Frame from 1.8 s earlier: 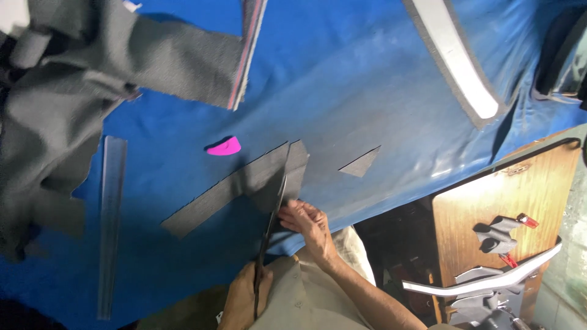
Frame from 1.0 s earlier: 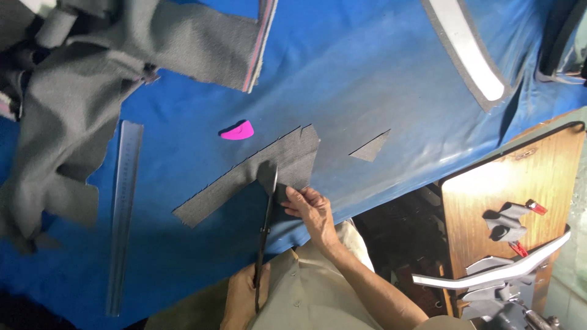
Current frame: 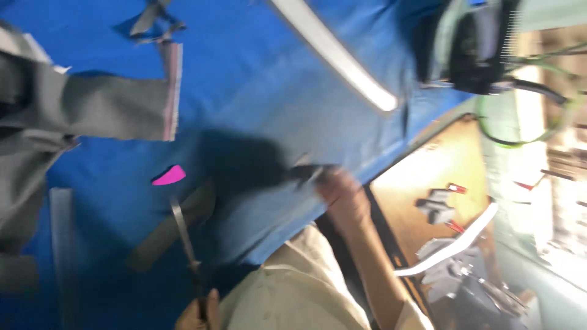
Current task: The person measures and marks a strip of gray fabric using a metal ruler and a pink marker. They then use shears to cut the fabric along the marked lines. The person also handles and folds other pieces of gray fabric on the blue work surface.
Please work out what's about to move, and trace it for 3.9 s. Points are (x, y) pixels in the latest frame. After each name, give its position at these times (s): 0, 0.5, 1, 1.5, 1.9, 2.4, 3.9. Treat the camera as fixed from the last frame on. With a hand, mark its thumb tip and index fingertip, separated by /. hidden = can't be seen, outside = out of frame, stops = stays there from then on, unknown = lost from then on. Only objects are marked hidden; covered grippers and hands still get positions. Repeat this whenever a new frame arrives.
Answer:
large tailor's shears: (191, 257) (180, 256) (171, 284) outside outside outside outside
short gray fabric strip: (170, 231) (170, 231) (170, 231) (160, 240) (122, 272) hidden hidden
small gray fabric cutout: (310, 171) (450, 154) hidden hidden hidden hidden hidden
left hand: (215, 291)/(216, 314) (211, 282)/(208, 306) (195, 302)/(197, 324) outside outside outside outside
right hand: (337, 175)/(331, 173) (473, 161)/(466, 159) (338, 184)/(342, 178) (186, 244)/(187, 240) (137, 257)/(144, 248) outside outside

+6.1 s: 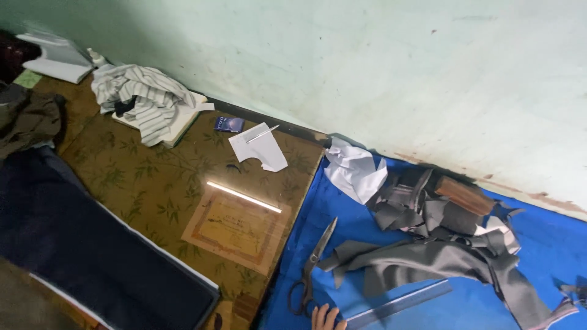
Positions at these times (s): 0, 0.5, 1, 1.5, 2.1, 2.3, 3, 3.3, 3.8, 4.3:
long ruler: (390, 309) (376, 315) outside (382, 301) (356, 246) (356, 246) (356, 246) (356, 246) (356, 246) hidden
large gray fabric panel: (417, 261) (417, 261) (417, 261) (417, 261) (430, 250) (451, 255) outside outside outside outside
wide gray strip with striped selvedge: (518, 293) (518, 293) (518, 293) (518, 293) (518, 293) (518, 293) (515, 280) (520, 281) (522, 316) (515, 310)
left hand: (350, 315)/(345, 317) (379, 313)/(373, 307) outside (254, 280)/(252, 269) (400, 260)/(396, 242) (418, 256)/(418, 253) outside/(405, 325) outside (330, 286)/(324, 289) (495, 280)/(485, 251)

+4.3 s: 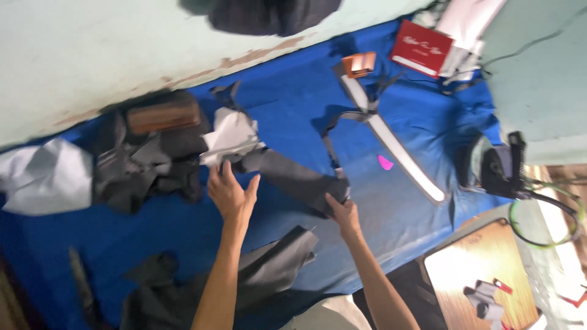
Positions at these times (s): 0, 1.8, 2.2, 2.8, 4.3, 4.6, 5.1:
large tailor's shears: (84, 293) (84, 293) (84, 293) (96, 301) (240, 207) (231, 206) outside
wide gray strip with striped selvedge: (292, 179) (221, 218) (220, 217) (223, 215) (252, 224) (251, 221) (224, 219)
long thin gray fabric strip: (349, 116) (345, 138) (339, 144) (340, 149) (340, 149) (340, 149) (332, 136)
right hand: (325, 193)/(331, 200) (287, 195)/(294, 192) (286, 192)/(292, 188) (282, 225)/(290, 219) (284, 226)/(281, 238) (283, 226)/(282, 238) (262, 180)/(267, 177)

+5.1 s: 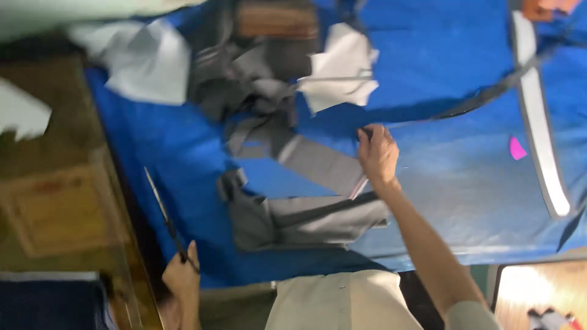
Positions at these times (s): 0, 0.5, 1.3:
large tailor's shears: (172, 227) (177, 239) (173, 234)
large gray fabric panel: (303, 220) (303, 220) (322, 216)
long thin gray fabric strip: (477, 101) (440, 105) (440, 105)
left hand: (192, 244)/(189, 262) (200, 264)/(185, 256) (170, 216)/(185, 216)
right hand: (362, 132)/(368, 130) (362, 189)/(380, 176) (457, 236)/(455, 235)

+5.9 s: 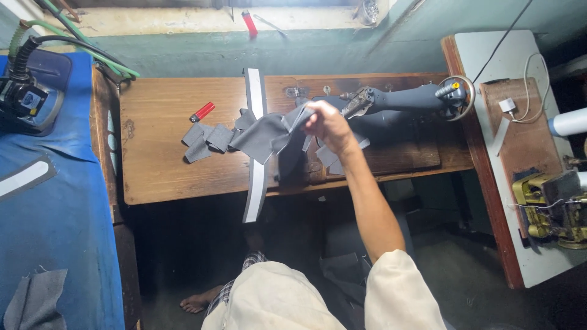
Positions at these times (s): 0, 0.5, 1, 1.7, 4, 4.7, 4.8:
gray fabric piece with white edging: (271, 133) (299, 134) (291, 144) hidden hidden hidden hidden
right hand: (308, 105)/(306, 112) (357, 143)/(361, 144) (184, 248)/(190, 264) outside outside (40, 279)/(63, 265) (48, 271)/(70, 258)

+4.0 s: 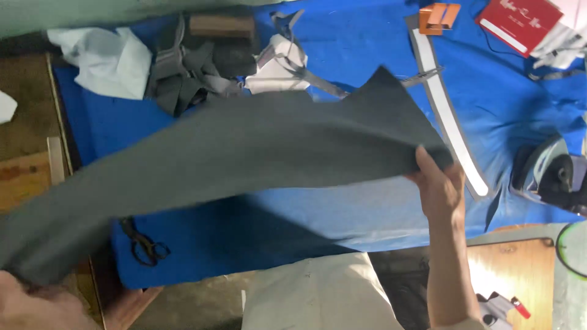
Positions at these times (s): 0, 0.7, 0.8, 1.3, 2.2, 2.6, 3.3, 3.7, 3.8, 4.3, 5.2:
large gray fabric panel: (257, 147) (306, 185) (311, 185) (302, 191) (310, 192) (311, 189) (343, 183) (355, 167) (418, 150) (450, 116) (450, 116)
wide gray strip with striped selvedge: (236, 133) (236, 133) (220, 127) (190, 109) (185, 100) stops
small gray fabric scrap: hidden hidden hidden hidden hidden hidden hidden (198, 64) (197, 78) (210, 141) hidden
left hand: (35, 302)/(21, 288) (188, 171)/(187, 169) (217, 146)/(209, 143) (149, 102)/(145, 105) (193, 261)/(184, 266) (216, 254)/(213, 258) (255, 167)/(259, 167) (194, 76)/(193, 75) (198, 96)/(199, 95) (193, 92)/(161, 66) (171, 93)/(149, 77)
right hand: (420, 150)/(420, 135) (401, 213)/(401, 215) (404, 213)/(403, 216) (407, 211)/(415, 217) (389, 183)/(428, 176) (396, 176)/(409, 187) (379, 170)/(377, 178) (391, 168)/(397, 183) (444, 170)/(446, 173) (382, 147)/(389, 143) (351, 180)/(354, 185)

